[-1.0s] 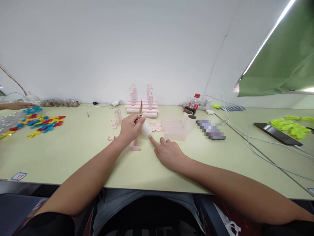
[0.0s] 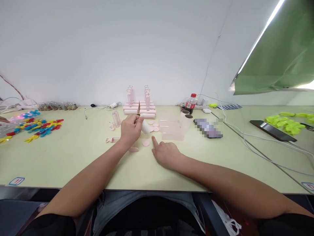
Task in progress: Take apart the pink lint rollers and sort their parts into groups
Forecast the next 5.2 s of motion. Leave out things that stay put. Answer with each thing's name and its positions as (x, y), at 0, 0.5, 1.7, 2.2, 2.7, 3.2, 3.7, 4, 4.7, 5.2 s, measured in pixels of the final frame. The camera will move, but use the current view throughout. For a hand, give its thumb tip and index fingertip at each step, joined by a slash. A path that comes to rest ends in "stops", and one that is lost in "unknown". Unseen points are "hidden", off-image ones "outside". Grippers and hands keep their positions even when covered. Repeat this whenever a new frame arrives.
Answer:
white lint paper roll: (146, 127) (140, 122) (195, 104) (198, 126) (191, 128) (190, 128) stops
round pink end cap: (146, 142) (147, 142) (151, 134) stops
round pink end cap: hidden (133, 116) (148, 127) (148, 125) (151, 123) hidden hidden hidden hidden hidden
left hand: (157, 118)/(156, 122) (149, 114)/(149, 118) (167, 125)/(166, 130) (162, 124)/(161, 129) (168, 126)/(167, 125) (179, 111)/(175, 112) (180, 113)/(178, 114) (199, 137)/(189, 119) (196, 136)/(188, 122) (195, 127)/(185, 118)
right hand: (168, 149)/(168, 137) (161, 155)/(162, 147) (210, 106)/(217, 103) (208, 123)/(215, 120) (202, 126)/(208, 122) (216, 107)/(199, 112) (211, 111)/(196, 113) (213, 109)/(195, 113) (215, 109)/(195, 112) (199, 128)/(201, 110)

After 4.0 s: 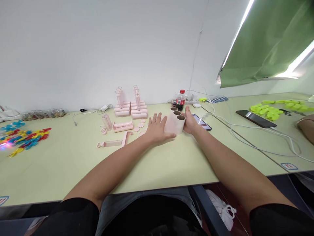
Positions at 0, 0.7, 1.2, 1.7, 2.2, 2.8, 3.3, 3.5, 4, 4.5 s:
pink roller frame: (125, 138) (125, 138) (125, 138) (125, 138) (125, 138) (124, 144) (123, 142) (126, 141) (141, 152) (143, 154)
clear roller handle: (113, 143) (113, 143) (113, 143) (113, 143) (113, 143) (113, 141) (118, 143) (121, 142) (137, 150) (137, 154)
left hand: (191, 134)/(181, 117) (188, 134)/(180, 120) (187, 124)/(177, 116) (186, 125)/(177, 117) (183, 124)/(177, 117) (143, 134)/(141, 136) (135, 145)/(132, 144) (140, 145)/(138, 143) (157, 152)/(153, 147) (157, 157)/(160, 163)
right hand: (201, 105)/(186, 110) (203, 105)/(186, 110) (190, 125)/(191, 107) (189, 125)/(188, 110) (192, 115)/(195, 105) (199, 106)/(204, 95) (169, 137)/(166, 135) (160, 142)/(158, 142) (157, 149)/(153, 148) (158, 155)/(155, 156)

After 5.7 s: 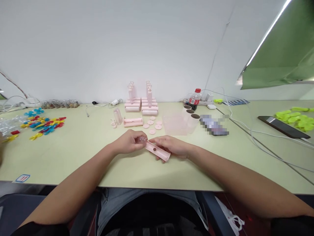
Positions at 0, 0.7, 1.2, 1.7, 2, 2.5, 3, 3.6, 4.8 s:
pink roller frame: (157, 151) (134, 126) stops
clear roller handle: (141, 139) (122, 120) (123, 119) (123, 119) (124, 114) (149, 126) (112, 110) (113, 118) (116, 118)
pink hanging loop plug: hidden hidden hidden hidden hidden (155, 138) (154, 149) stops
left hand: (159, 144)/(160, 142) (139, 127)/(138, 125) (138, 125)/(137, 125) (139, 123)/(138, 122) (145, 116)/(142, 119) (167, 121)/(167, 130) (129, 103)/(131, 114) (134, 122)/(129, 125) (165, 140)/(164, 134)
right hand: (167, 141)/(164, 144) (169, 140)/(165, 139) (169, 141)/(165, 140) (168, 142)/(164, 141) (168, 143)/(164, 141) (166, 144)/(172, 147) (168, 156)/(173, 157) stops

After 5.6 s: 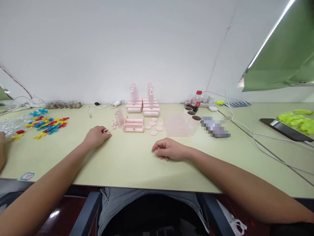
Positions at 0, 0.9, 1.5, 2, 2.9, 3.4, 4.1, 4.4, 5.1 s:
pink hanging loop plug: (106, 132) (112, 125) stops
pink roller frame with clear handle: (151, 106) (151, 106) (151, 106) (151, 105) (167, 107) (163, 119) (157, 123) (143, 113) (147, 115)
translucent roller cover: (151, 114) (151, 114) (151, 114) (151, 113) (178, 114) (175, 120) (171, 123) (175, 128) (175, 138)
white lint paper roll: hidden hidden hidden hidden hidden hidden (166, 123) (150, 110) (154, 112)
left hand: (126, 134)/(122, 135) (125, 125)/(121, 118) (162, 95)/(165, 90) (165, 93)/(167, 92) (161, 91)/(161, 91) (156, 119)/(157, 115) (165, 125)/(168, 121) (156, 118)/(157, 114) (159, 120)/(160, 115)
right hand: (170, 154)/(169, 154) (170, 154)/(168, 152) (170, 154)/(168, 152) (169, 155)/(167, 152) (194, 115)/(193, 111) (191, 119)/(194, 112) (187, 126)/(191, 112) (196, 135)/(193, 126) (196, 143)/(189, 134)

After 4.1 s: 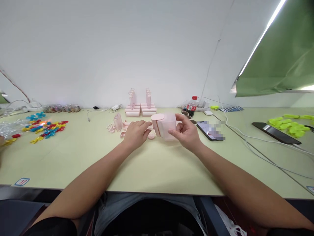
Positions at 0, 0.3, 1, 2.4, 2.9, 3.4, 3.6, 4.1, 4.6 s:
pink roller frame with clear handle: (156, 127) (142, 117) (146, 119) (155, 127) (154, 141) (155, 146) stops
translucent roller cover: (169, 127) (173, 132) (173, 141) (172, 144) hidden hidden hidden hidden hidden
white lint paper roll: (164, 127) (149, 114) (153, 116) (163, 124) (162, 131) (160, 136) (159, 136) (160, 131) (159, 134)
left hand: (163, 129)/(166, 125) (155, 122)/(155, 118) (157, 124)/(158, 119) (168, 133)/(168, 124) (168, 129)/(165, 123) (166, 137)/(159, 130) (165, 138)/(158, 131) (167, 129)/(163, 126) (166, 130)/(164, 128)
right hand: (183, 130)/(187, 116) (193, 139)/(190, 129) (193, 146)/(186, 138) (180, 136)/(179, 125) (178, 136)/(175, 131) (177, 141)/(173, 134) (176, 140)/(173, 135) (175, 136)/(173, 131) (174, 138)/(171, 133)

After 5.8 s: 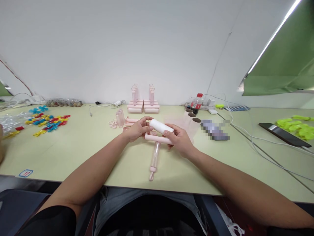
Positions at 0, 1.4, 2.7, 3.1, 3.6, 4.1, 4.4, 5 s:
pink roller frame with clear handle: (158, 142) (156, 140) (156, 140) (156, 140) (156, 140) (154, 139) (153, 138) (146, 128)
white lint paper roll: (161, 127) (165, 125) (165, 125) (166, 124) (162, 124) (159, 124) (159, 121) (148, 112)
round pink end cap: hidden hidden hidden hidden hidden (168, 131) (171, 128) (166, 123)
left hand: (171, 128)/(168, 121) (169, 125)/(168, 125) (168, 122)/(164, 124) (167, 122)/(163, 123) (170, 120)/(167, 123) (167, 118)/(164, 122) (166, 118)/(163, 122) (157, 109)/(153, 115)
right hand: (178, 131)/(178, 126) (185, 123)/(182, 125) (186, 123)/(183, 124) (185, 123)/(183, 122) (179, 129)/(180, 121) (181, 132)/(177, 123) (185, 128)/(185, 122) (183, 127)/(182, 124)

